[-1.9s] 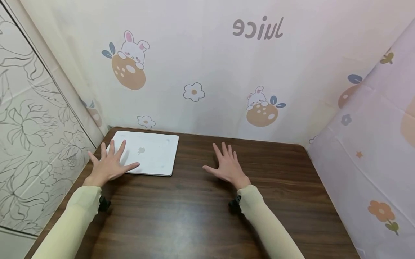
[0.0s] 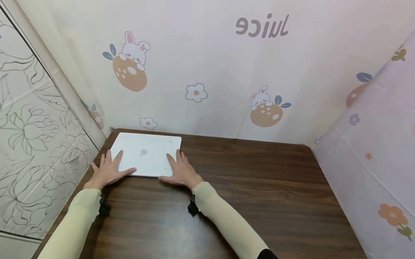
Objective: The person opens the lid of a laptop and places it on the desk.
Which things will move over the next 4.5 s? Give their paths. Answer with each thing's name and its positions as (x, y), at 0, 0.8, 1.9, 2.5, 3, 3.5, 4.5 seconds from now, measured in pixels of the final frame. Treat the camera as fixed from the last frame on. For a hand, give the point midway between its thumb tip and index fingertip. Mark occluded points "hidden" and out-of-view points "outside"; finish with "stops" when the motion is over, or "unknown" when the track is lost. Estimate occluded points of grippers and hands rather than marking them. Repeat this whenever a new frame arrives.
silver laptop: (145, 154) (145, 154) (146, 154) (150, 155) (152, 156) (156, 158) (162, 160)
right hand: (168, 166) (169, 165) (166, 165) (168, 166) (171, 166) (174, 167) (180, 168)

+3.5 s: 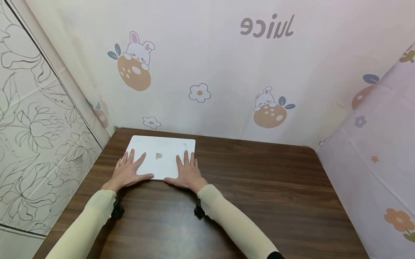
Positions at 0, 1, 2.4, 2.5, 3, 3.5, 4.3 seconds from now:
silver laptop: (159, 157) (165, 160) (173, 162) (174, 162) (177, 164) stops
left hand: (153, 164) (160, 166) (168, 167) (168, 167) (173, 169) stops

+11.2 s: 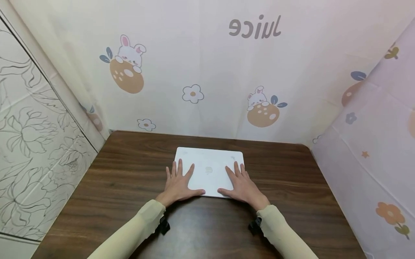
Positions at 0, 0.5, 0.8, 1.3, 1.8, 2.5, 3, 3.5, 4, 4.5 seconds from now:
left hand: (205, 178) (205, 178) (203, 180) (192, 180) (184, 180) (185, 181) unknown

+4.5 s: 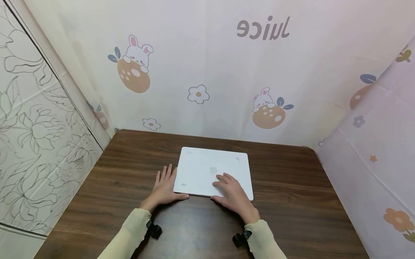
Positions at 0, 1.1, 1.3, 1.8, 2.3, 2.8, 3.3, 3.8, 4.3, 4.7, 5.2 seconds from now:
right hand: (218, 193) (219, 191) (220, 190) (220, 188) (220, 186) (220, 184) (221, 182) (221, 182) (221, 180) stops

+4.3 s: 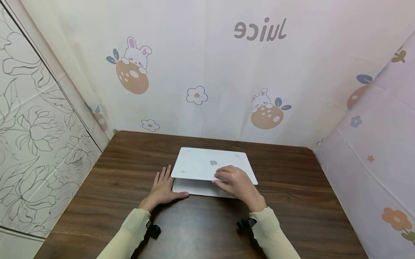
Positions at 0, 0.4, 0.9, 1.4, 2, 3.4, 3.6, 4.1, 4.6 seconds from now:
right hand: (220, 181) (220, 181) (220, 179) (220, 177) (221, 175) (220, 168) (221, 166) (221, 163) (221, 161)

